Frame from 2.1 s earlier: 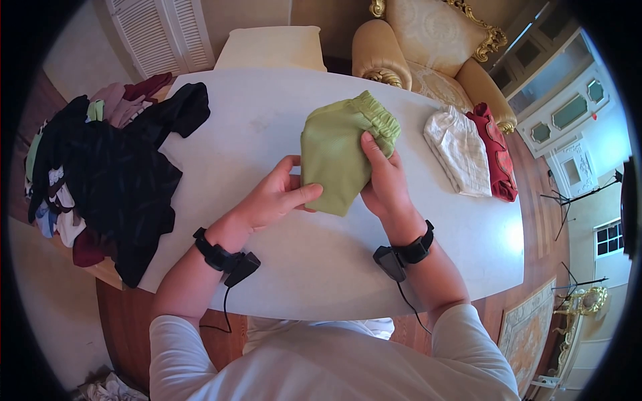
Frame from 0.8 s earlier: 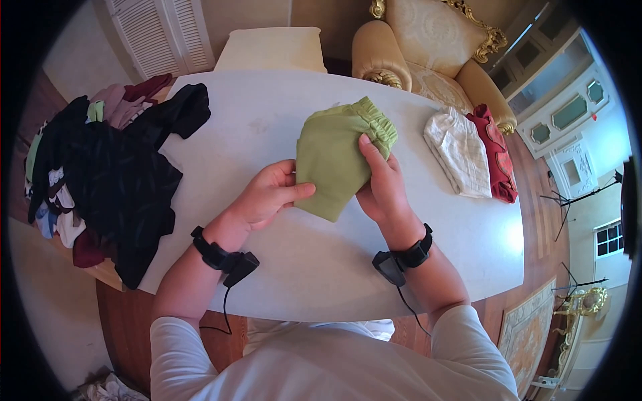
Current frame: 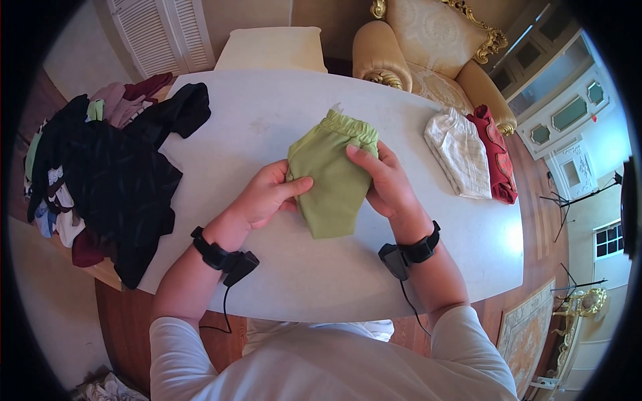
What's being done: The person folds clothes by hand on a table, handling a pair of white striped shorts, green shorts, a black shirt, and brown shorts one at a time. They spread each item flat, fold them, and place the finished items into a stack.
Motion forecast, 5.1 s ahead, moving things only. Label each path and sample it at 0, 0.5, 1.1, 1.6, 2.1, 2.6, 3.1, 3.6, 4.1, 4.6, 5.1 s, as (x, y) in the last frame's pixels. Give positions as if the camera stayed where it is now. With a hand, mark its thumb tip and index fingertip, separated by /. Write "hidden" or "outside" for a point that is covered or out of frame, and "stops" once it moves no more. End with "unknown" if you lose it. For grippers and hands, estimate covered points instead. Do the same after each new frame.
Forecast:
green shorts: (331, 172) (332, 189) (315, 159) (312, 158) (321, 181) (331, 182) (332, 173) stops
left hand: (310, 177)/(317, 170) (316, 198)/(328, 187) (298, 169)/(311, 155) (296, 168)/(308, 152) (301, 186)/(315, 168) (295, 161)/(300, 159) (306, 166)/(296, 164) (302, 164)/(298, 162) (302, 165)/(298, 166) (302, 166)/(299, 174) (301, 168)/(299, 169)
right hand: (352, 148)/(343, 136) (344, 164)/(333, 143) (337, 192)/(322, 164) (337, 172)/(328, 160) (339, 171)/(328, 158) (344, 160)/(344, 144) (346, 152)/(343, 135) stops

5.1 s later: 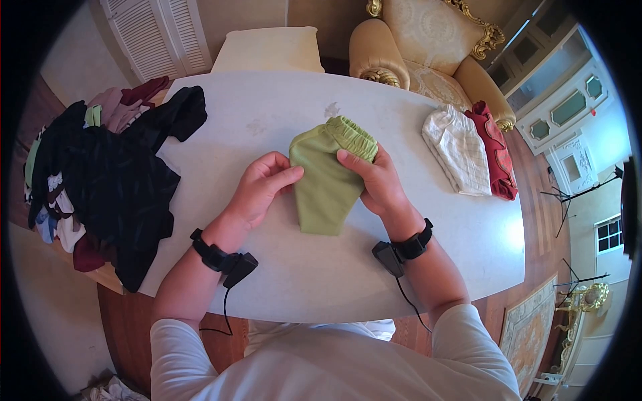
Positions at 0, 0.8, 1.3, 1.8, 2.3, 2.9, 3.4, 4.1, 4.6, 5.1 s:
green shorts: (329, 173) (327, 175) (336, 201) (336, 216) (338, 223) (339, 221) (335, 234) (328, 228) (322, 204) (308, 183)
left hand: (297, 169)/(296, 170) (296, 170)/(291, 167) (308, 186)/(315, 175) (308, 190)/(309, 184) (317, 188)/(310, 186) (309, 191)/(301, 191) (320, 206)/(327, 199) (317, 189)/(325, 189) (294, 160)/(310, 164) (270, 141)/(293, 146)
right hand: (341, 151)/(342, 137) (340, 153)/(341, 137) (360, 150)/(347, 152) (342, 178)/(344, 172) (336, 189)/(334, 174) (338, 184)/(347, 182) (329, 196)/(327, 176) (325, 184)/(330, 183) (326, 169)/(319, 167) (323, 201)/(311, 173)

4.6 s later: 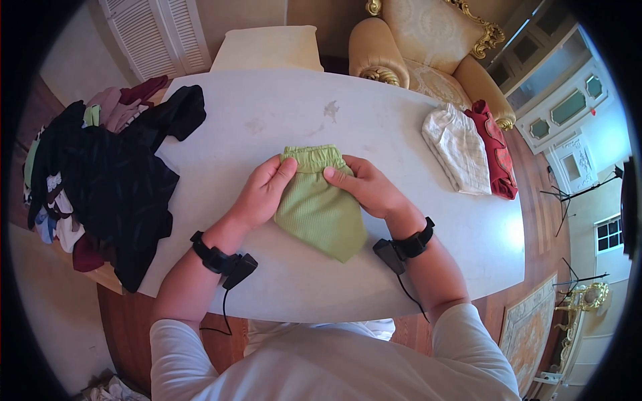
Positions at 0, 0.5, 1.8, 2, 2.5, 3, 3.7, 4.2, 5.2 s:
green shorts: (321, 204) (306, 183) (319, 227) (318, 231) (316, 232) (320, 192) (316, 170) (328, 195) (326, 169)
left hand: (293, 159)/(309, 164) (268, 141)/(292, 145) (306, 178)/(301, 177) (308, 180)/(303, 181) (300, 172)/(291, 176) (294, 161)/(301, 157) (291, 165)/(304, 155) (305, 186)/(320, 175) (304, 187)/(309, 156)
right hand: (325, 169)/(318, 167) (322, 201)/(310, 172) (322, 220)/(309, 204) (320, 224)/(310, 207) (319, 226)/(309, 210) (327, 185)/(317, 163) (325, 202)/(325, 148) (345, 151)/(332, 152) (353, 150)/(334, 137)

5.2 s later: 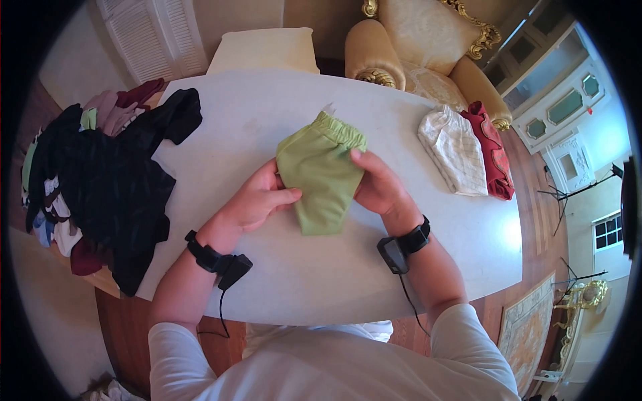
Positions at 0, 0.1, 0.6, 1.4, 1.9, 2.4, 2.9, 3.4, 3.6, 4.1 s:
green shorts: (321, 172) (320, 170) (324, 155) (466, 145) (455, 146) (449, 139) stops
left hand: (299, 191)/(304, 158) (299, 186)/(303, 155) (312, 211)/(313, 175) (308, 197)/(309, 176) (307, 195)/(309, 177) (304, 193)/(308, 176) stops
right hand: (348, 153)/(329, 139) (338, 164)/(322, 147) (344, 154)/(335, 134) (481, 134)/(473, 128) (466, 135)/(459, 132) (455, 132)/(468, 111) (438, 138)/(447, 118) (446, 160)/(466, 142) stops

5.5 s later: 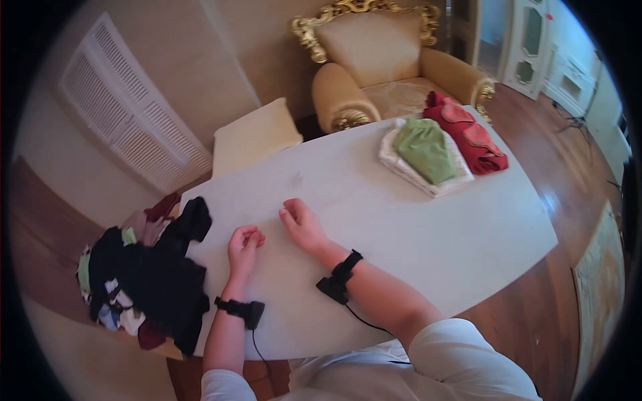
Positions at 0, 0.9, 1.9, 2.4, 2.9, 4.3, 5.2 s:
black patterned garment: (150, 281) (150, 281) (150, 281) (157, 281) (169, 272) (275, 250) (278, 240)
left hand: (256, 233)/(255, 228) (204, 263)/(200, 258) (134, 297)/(131, 297) (125, 266)/(134, 262) (198, 262)/(197, 258) (229, 266)/(207, 257) (230, 236)/(215, 227)
right hand: (282, 211)/(287, 205) (282, 220)/(282, 214) (282, 221)/(281, 215) (282, 221)/(281, 215) (282, 220)/(281, 215) (307, 203)/(306, 193) (297, 208)/(300, 201)

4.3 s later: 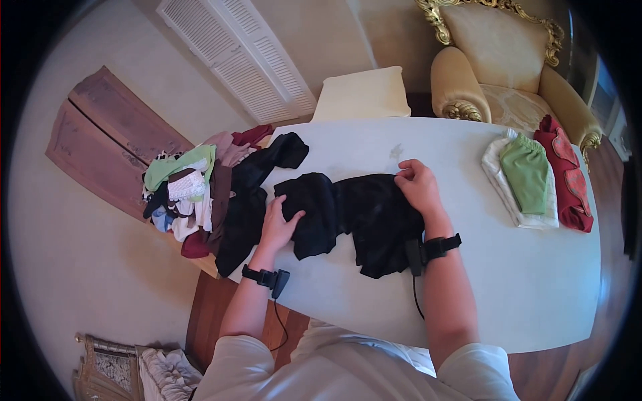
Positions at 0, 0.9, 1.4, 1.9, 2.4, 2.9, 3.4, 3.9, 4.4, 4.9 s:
black patterned garment: (351, 213) (344, 203) (365, 203) (362, 213) (393, 206) (392, 206) (388, 206) (379, 211) (378, 218) (394, 229)
left hand: (300, 211)/(282, 195) (313, 183)/(300, 170) (311, 182)/(304, 174) (305, 193)/(302, 181) (302, 184)/(295, 175) (297, 184)/(287, 178) (293, 180)/(285, 172) (284, 178)/(279, 174) stops
right hand: (400, 179)/(402, 168) (388, 180)/(393, 174) (402, 174)/(404, 170) (405, 212)/(413, 200) (544, 227)/(554, 215) (524, 255)/(536, 244) (558, 231)/(561, 223) (515, 287)/(529, 259) (541, 262)/(542, 265) (571, 269)/(581, 258)

